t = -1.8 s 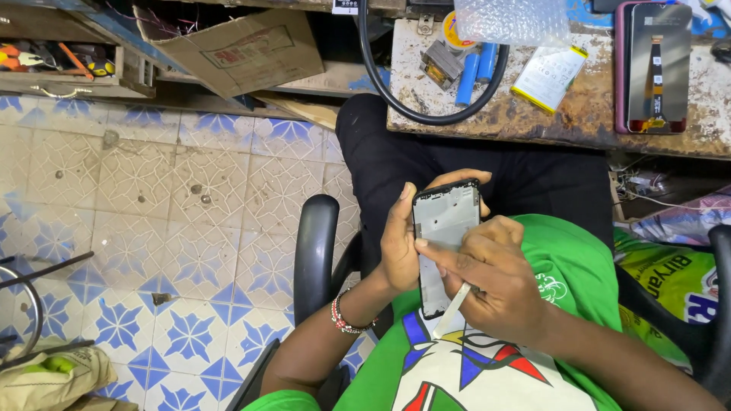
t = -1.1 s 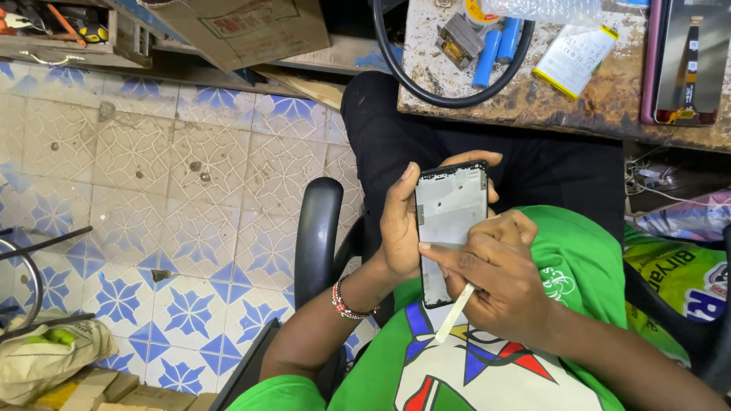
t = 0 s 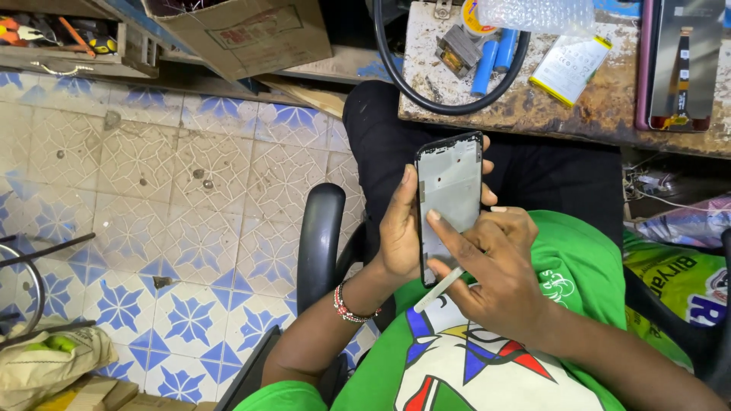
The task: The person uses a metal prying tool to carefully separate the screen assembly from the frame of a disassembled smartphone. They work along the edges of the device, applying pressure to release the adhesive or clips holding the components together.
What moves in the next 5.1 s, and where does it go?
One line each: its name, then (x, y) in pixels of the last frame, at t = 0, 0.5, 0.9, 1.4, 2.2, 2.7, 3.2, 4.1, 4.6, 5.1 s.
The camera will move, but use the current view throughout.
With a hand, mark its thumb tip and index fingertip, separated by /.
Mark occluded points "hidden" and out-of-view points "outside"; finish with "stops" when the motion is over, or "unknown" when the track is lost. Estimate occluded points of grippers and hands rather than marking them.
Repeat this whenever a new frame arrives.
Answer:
disassembled smartphone frame: (450, 208) (452, 208) (443, 206) (441, 204) (423, 194) (413, 179) (417, 185) (432, 184) (423, 186) (448, 187)
thin metal prying tool: (445, 283) (471, 283) (458, 302) (447, 304) (452, 306) (447, 279) (457, 236) hidden hidden hidden
left hand: (409, 165)/(482, 157) (412, 167)/(487, 166) (402, 162)/(478, 162) (398, 159)/(474, 154) (376, 150)/(439, 124) (364, 146)/(424, 128) (358, 148)/(426, 131) (383, 140)/(451, 143) (374, 136)/(434, 128) (420, 140)/(480, 157)
right hand: (431, 263)/(433, 220) (447, 255)/(438, 227) (442, 261)/(422, 244) (440, 256)/(423, 239) (423, 267)/(415, 253) (417, 252)/(415, 235) (439, 232)/(439, 232) (436, 220)/(430, 180) (429, 227)/(434, 223) (439, 239)/(441, 156)

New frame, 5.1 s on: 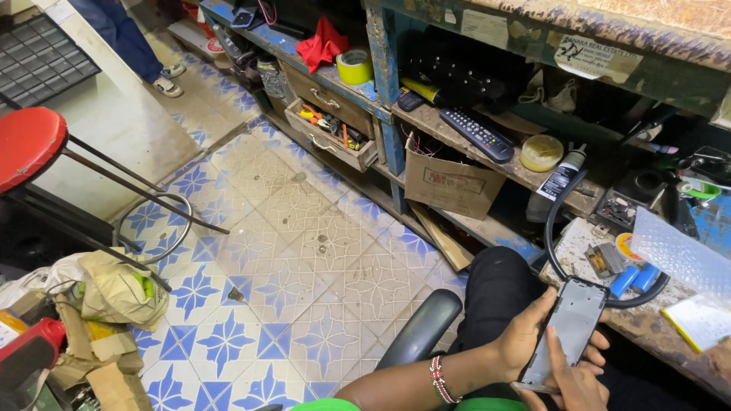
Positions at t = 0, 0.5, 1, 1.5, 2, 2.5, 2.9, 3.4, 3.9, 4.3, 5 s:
disassembled smartphone frame: (565, 335) (557, 326) (554, 322) (546, 319) (546, 318) (543, 319) (544, 318) (542, 317) stops
left hand: (555, 290)/(604, 323) (536, 277)/(593, 305) (527, 274)/(590, 302) (524, 271)/(579, 295) (524, 270)/(580, 293) (517, 270)/(573, 291) (520, 272)/(574, 289) (513, 270)/(571, 288) (515, 268)/(569, 287) (514, 269)/(571, 287) (510, 268)/(565, 284)
right hand: (519, 398)/(552, 326) (521, 385)/(527, 356) (515, 374)/(528, 385) (520, 389)/(522, 348) (517, 376)/(533, 346) (519, 379)/(521, 357) (518, 376)/(530, 343) (520, 380)/(520, 359) (520, 374)/(524, 341) (522, 377)/(524, 367) (519, 371)/(525, 365)

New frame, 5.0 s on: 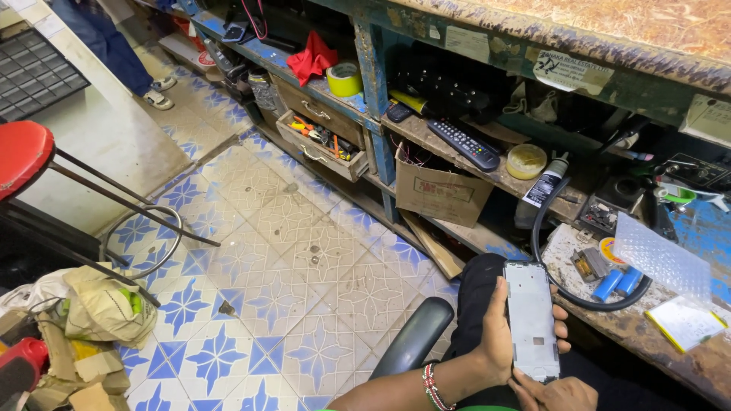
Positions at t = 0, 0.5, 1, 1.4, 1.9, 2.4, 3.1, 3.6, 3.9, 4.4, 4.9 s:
disassembled smartphone frame: (531, 322) (538, 325) (529, 321) (540, 322) (575, 368) (583, 389) (582, 383) (570, 378) (572, 372) (570, 367) (559, 357)
thin metal prying tool: hidden hidden outside outside outside outside outside outside outside outside (570, 410)
left hand: (502, 277)/(555, 292) (509, 285)/(563, 291) (500, 283)/(550, 288) (517, 286)/(576, 299) (552, 321)/(625, 363) (560, 343)/(602, 371) (561, 340)/(598, 368) (552, 326)/(614, 371) (553, 325)/(621, 367) (552, 322)/(607, 349) (538, 320)/(588, 333)
right hand: (514, 380)/(520, 373) (519, 389)/(520, 357) (525, 384)/(521, 388) outside/(592, 398) (590, 401)/(595, 394) (595, 390)/(588, 378) (591, 385)/(582, 372) (572, 393)/(554, 384) (579, 385)/(556, 376) (555, 395)/(538, 390) (549, 378)/(555, 350)

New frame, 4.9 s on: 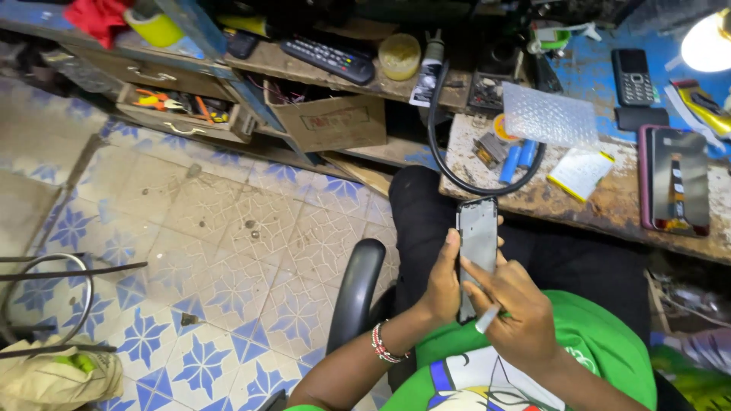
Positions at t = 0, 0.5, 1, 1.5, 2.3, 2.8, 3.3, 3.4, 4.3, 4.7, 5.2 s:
disassembled smartphone frame: (477, 257) (473, 252) (474, 252) (461, 242) (466, 239) (458, 231) stops
thin metal prying tool: (491, 313) (503, 297) (510, 298) (483, 333) (475, 314) (486, 303) (492, 297) (493, 299) (491, 306) (492, 311) hidden
left hand: (449, 231)/(498, 222) (447, 227)/(494, 224) (450, 228)/(502, 224) (430, 216)/(481, 205) (438, 215)/(493, 213) (428, 203)/(478, 197) (424, 209)/(481, 203) (425, 209)/(479, 200) (420, 210)/(475, 197) (423, 209)/(476, 195) (427, 209)/(474, 191)
right hand: (467, 290)/(466, 261) (467, 286)/(464, 259) (467, 281)/(466, 265) (458, 304)/(451, 288) (455, 301)/(456, 258) (463, 288)/(451, 267) (468, 280)/(458, 257) (465, 284)/(456, 279) (465, 286)/(458, 260) (462, 293)/(458, 297) (475, 286)/(463, 258)

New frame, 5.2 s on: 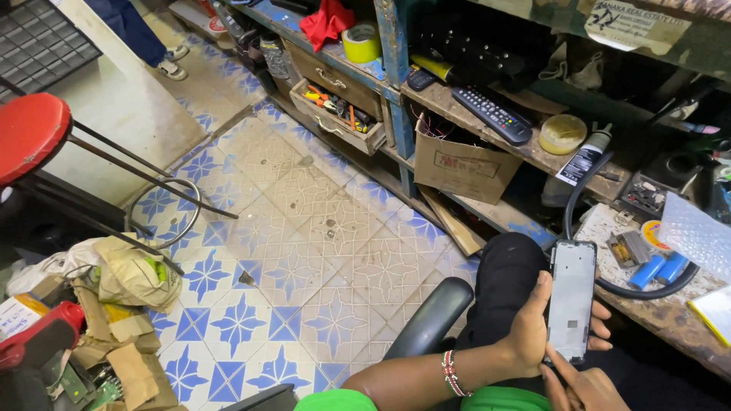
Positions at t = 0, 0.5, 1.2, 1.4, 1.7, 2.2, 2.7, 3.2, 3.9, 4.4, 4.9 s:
disassembled smartphone frame: (570, 301) (570, 301) (576, 300) (576, 301) (576, 303) (561, 287) (577, 292) (583, 295) (587, 298) (579, 301) (583, 303)
thin metal prying tool: hidden hidden hidden (587, 388) (579, 387) outside (628, 401) (613, 397) (617, 390) (612, 398) (615, 397)
left hand: (544, 272)/(602, 275) (544, 272)/(602, 284) (557, 289)/(592, 278) (556, 287)/(595, 292) (549, 283)/(604, 313) (527, 254)/(596, 262) (541, 261)/(622, 278) (547, 263)/(629, 283) (554, 267)/(632, 289) (544, 269)/(626, 288) (547, 269)/(629, 292)
right hand: (547, 376)/(543, 342) (545, 377)/(545, 337) (550, 370)/(543, 375) (554, 368)/(558, 376) (555, 367)/(563, 380) (586, 382)/outside (593, 378)/(580, 356) (573, 377)/(566, 367) (580, 373)/(568, 369) (570, 368)/(561, 365) (577, 377)/(569, 370)

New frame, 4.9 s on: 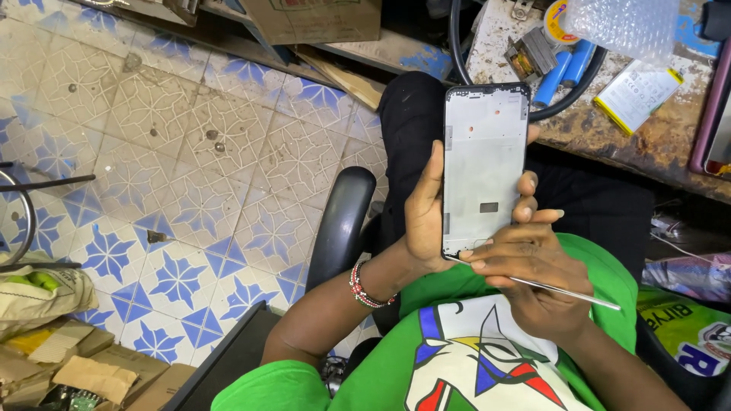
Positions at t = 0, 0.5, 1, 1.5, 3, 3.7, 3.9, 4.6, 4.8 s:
left hand: (435, 142)/(536, 135) (431, 143)/(531, 133) (440, 142)/(535, 136) (440, 141)/(537, 137) (437, 143)/(533, 137) (429, 149)/(514, 131) (429, 147)/(522, 132) (433, 153)/(525, 138) (433, 145)/(532, 135)

